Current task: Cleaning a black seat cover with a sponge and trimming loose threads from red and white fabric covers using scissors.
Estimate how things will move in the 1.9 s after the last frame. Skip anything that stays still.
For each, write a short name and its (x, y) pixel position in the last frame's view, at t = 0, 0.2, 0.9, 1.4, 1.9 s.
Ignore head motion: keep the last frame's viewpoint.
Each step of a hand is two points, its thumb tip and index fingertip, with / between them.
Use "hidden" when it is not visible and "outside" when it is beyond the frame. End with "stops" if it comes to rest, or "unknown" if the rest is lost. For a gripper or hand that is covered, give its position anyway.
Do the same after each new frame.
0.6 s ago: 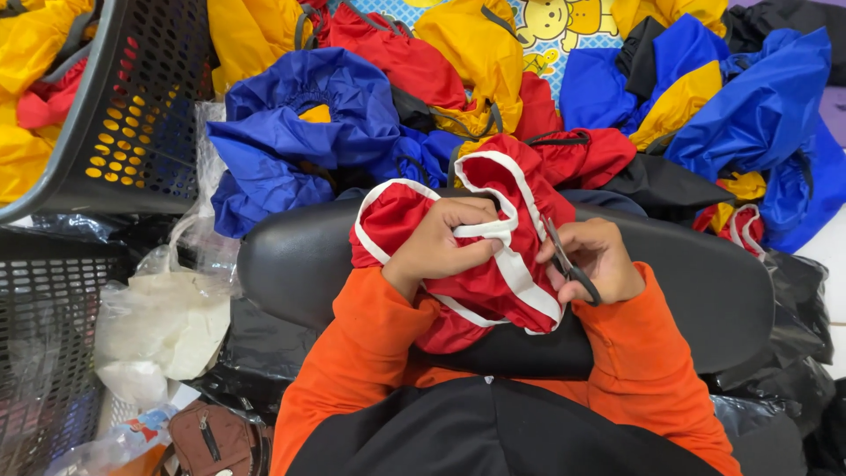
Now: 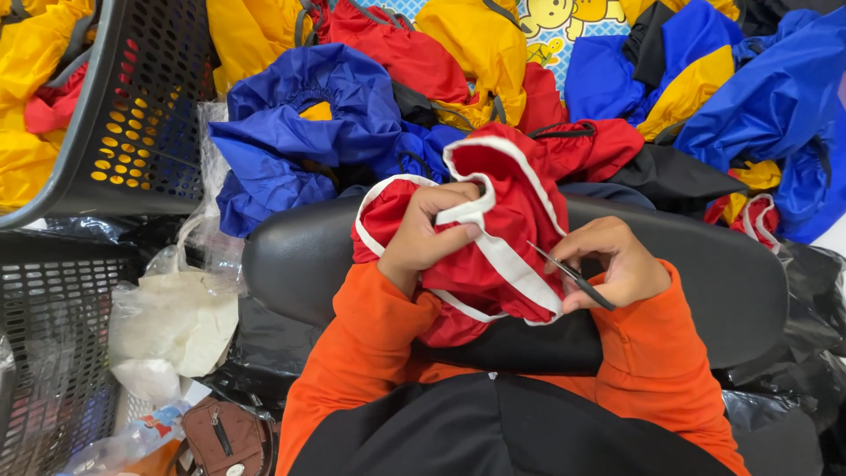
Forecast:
right hand: (561, 306)/(552, 271) (550, 309)/(544, 271) (548, 313)/(538, 276) (545, 306)/(534, 269) (555, 300)/(548, 268)

